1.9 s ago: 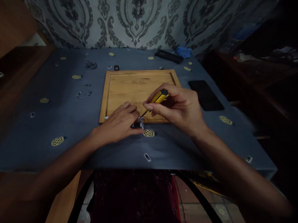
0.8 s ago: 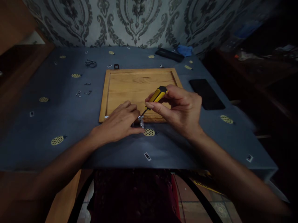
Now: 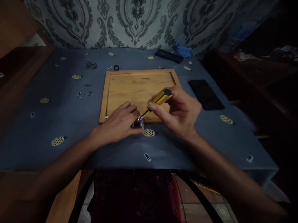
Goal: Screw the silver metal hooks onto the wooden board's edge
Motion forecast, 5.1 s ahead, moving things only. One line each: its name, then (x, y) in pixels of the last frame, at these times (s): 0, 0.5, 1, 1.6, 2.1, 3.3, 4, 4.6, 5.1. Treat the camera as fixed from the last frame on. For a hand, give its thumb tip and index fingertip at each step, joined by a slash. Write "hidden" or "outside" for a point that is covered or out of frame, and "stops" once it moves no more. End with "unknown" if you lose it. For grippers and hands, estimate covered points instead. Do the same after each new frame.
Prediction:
yellow and black screwdriver: (155, 103) (158, 103) (156, 103) (160, 100) (150, 96) (146, 99) stops
left hand: (144, 131)/(138, 121) (145, 130)/(138, 121) (144, 130)/(139, 120) (143, 130)/(138, 121) (143, 131)/(137, 121) (120, 96)/(119, 101) (120, 98)/(118, 103) stops
right hand: (145, 105)/(154, 106) (152, 100)/(155, 104) (147, 103)/(155, 106) (155, 93)/(163, 100) (152, 87)/(158, 92) (139, 135)/(140, 116) (139, 132)/(140, 118) (138, 131)/(142, 121) (138, 132)/(142, 120)

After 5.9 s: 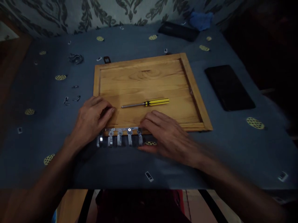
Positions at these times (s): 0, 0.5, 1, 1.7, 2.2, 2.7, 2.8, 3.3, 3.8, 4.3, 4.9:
small metal screw: hidden hidden hidden hidden hidden hidden hidden hidden (62, 88) (77, 96) (83, 105)
left hand: (114, 108)/(111, 112) (112, 105)/(113, 109) (70, 89)/(66, 84) (71, 92)/(67, 87) unknown
right hand: (137, 144)/(142, 132) (138, 140)/(141, 130) (139, 134)/(140, 128) (139, 135)/(140, 130) (139, 136)/(140, 130) (139, 136)/(140, 130) (139, 136)/(141, 130) (139, 136)/(140, 129) (139, 136)/(140, 129) stops

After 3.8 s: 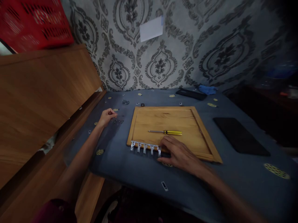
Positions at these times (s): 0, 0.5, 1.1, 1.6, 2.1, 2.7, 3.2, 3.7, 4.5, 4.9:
small metal screw: (116, 115) (122, 120) (127, 125) (138, 130) (159, 143) (161, 147) stops
left hand: (117, 111)/(116, 110) (121, 117)/(122, 116) (125, 120)/(125, 122) (142, 129)/(136, 128) (163, 145)/(158, 142) (163, 147)/(160, 147) (160, 149)/(158, 149) (158, 148)/(158, 149) (158, 145)/(159, 147) (161, 160)/(157, 146)
right hand: (159, 156)/(161, 149) (159, 157)/(161, 150) (158, 157)/(162, 150) (157, 158)/(161, 150) (156, 158)/(156, 145) (155, 159)/(157, 146) stops

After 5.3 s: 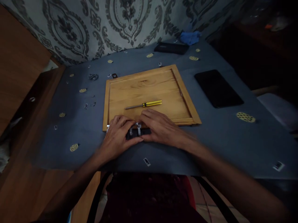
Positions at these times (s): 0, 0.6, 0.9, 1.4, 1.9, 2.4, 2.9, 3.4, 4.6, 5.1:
yellow and black screwdriver: (144, 105) (144, 105) (144, 105) (143, 102) (138, 106) (136, 108) (138, 109) (139, 113) (138, 112) (136, 113)
right hand: (138, 136)/(139, 126) (144, 133)/(138, 125) (154, 109)/(148, 102) (149, 102)/(153, 99) (140, 92)/(142, 94) (133, 99)/(136, 102) (136, 100)/(138, 101) (132, 109)/(135, 104) (131, 110)/(134, 108) (128, 114)/(128, 107)

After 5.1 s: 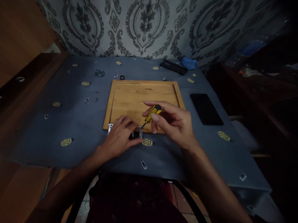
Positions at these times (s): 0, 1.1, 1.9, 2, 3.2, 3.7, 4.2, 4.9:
right hand: (147, 116)/(144, 109) (147, 116)/(150, 113) (140, 122)/(153, 116) (143, 118)/(157, 114) (142, 116)/(148, 108) (142, 120)/(153, 116) (141, 122)/(147, 115) (144, 122)/(154, 116)

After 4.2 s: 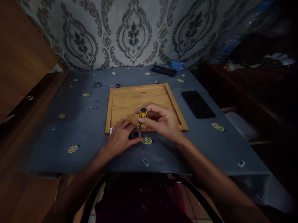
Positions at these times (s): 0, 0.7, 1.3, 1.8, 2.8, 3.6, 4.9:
small metal screw: (139, 128) (138, 127) (138, 128) (138, 128) (137, 128) (132, 126) (133, 128)
right hand: (135, 120)/(141, 115) (137, 120)/(146, 115) (137, 117)/(146, 114) (137, 119)/(140, 114) (143, 113)/(142, 109) (147, 113)/(146, 107) (140, 119)/(149, 112)

